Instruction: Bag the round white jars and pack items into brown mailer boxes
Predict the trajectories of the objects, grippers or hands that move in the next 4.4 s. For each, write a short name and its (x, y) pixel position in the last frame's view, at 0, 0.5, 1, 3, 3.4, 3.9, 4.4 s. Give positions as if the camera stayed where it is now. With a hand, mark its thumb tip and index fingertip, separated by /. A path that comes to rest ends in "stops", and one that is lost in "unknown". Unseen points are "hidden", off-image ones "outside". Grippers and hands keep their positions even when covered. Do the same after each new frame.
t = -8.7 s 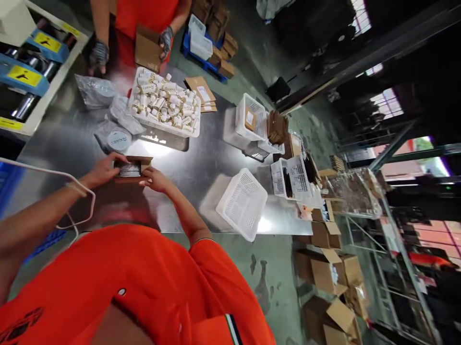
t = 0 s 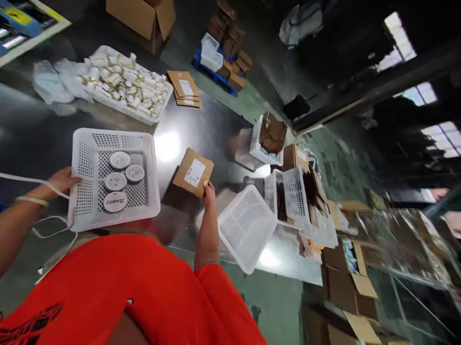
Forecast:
flat brown mailer with white label: (193, 172) (179, 176) (161, 180) stops
white perforated plastic basket: hidden (78, 175) (71, 171) (60, 162) stops
round white jar: (135, 173) (135, 173) (135, 173) (102, 159) (117, 165) (144, 178) hidden
clear plastic bag: hidden hidden outside (60, 164) (71, 167) (102, 177) hidden

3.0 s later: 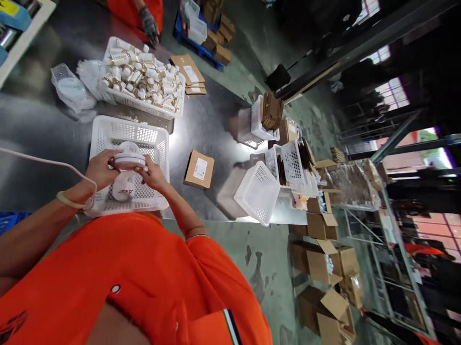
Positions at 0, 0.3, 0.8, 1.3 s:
round white jar: (130, 159) (143, 162) (166, 171) hidden
clear plastic bag: (127, 172) (134, 173) (153, 177) hidden
left hand: (118, 168)/(123, 157) (133, 166)/(139, 156) outside outside
right hand: (128, 167)/(132, 162) (143, 176)/(143, 160) (166, 165)/(168, 160) (117, 159)/(119, 158)

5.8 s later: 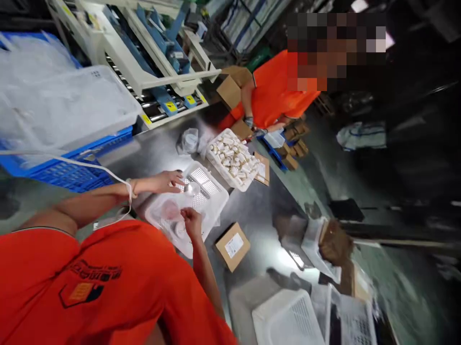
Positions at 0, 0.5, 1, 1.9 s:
left hand: (172, 183)/(179, 181) (49, 107)/(28, 94) unknown
right hand: (181, 212)/(180, 213) (192, 212)/(193, 203) (190, 203)/(190, 197) (190, 178)/(197, 175)

